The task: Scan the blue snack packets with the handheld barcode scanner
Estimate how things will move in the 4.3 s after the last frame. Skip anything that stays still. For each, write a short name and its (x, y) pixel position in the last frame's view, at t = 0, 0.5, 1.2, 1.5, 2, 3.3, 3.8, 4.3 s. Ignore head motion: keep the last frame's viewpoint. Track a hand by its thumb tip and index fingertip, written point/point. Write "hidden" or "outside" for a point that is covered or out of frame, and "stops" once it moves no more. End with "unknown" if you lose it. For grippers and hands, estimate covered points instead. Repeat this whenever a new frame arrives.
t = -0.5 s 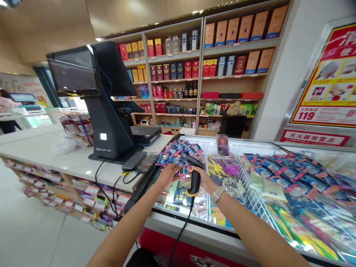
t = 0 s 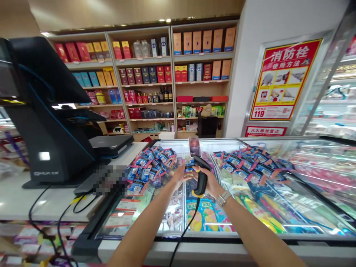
black handheld barcode scanner: (202, 173) (205, 173) (207, 173) (206, 172) (204, 173) (257, 166) (253, 167) (214, 164)
blue snack packet: (189, 170) (189, 163) (192, 168) (191, 167) (182, 164) (235, 163) (233, 160) hidden
right hand: (198, 168)/(196, 166) (201, 169)/(200, 166) (204, 168)/(203, 166) (204, 167)/(202, 166) (199, 176)/(201, 179) (256, 161)/(255, 162) (251, 160)/(251, 163) (210, 158)/(210, 159)

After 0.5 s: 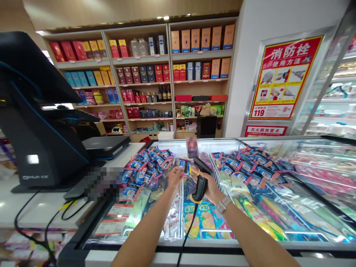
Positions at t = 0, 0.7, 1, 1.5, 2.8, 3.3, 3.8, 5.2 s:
black handheld barcode scanner: (202, 177) (204, 176) (203, 175) (200, 176) (256, 168) (252, 169) (211, 166) (208, 172)
blue snack packet: (185, 165) (188, 170) (187, 170) (178, 167) (233, 165) (232, 161) hidden hidden
right hand: (198, 172)/(197, 169) (201, 171)/(200, 169) (200, 170)/(199, 168) (195, 179)/(198, 183) (255, 163)/(255, 164) (251, 162)/(250, 165) (207, 160)/(208, 161) (206, 165)/(203, 165)

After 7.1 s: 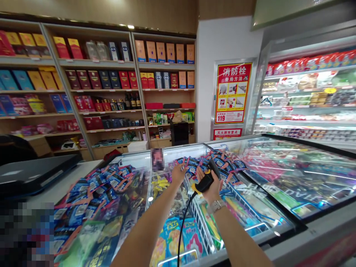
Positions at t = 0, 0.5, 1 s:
black handheld barcode scanner: (210, 177) (163, 185) (94, 223)
left hand: (187, 167)/(187, 165) (116, 186)/(119, 180) (79, 224)/(78, 212)
right hand: (210, 170)/(207, 171) (160, 180)/(160, 181) (90, 210)/(87, 218)

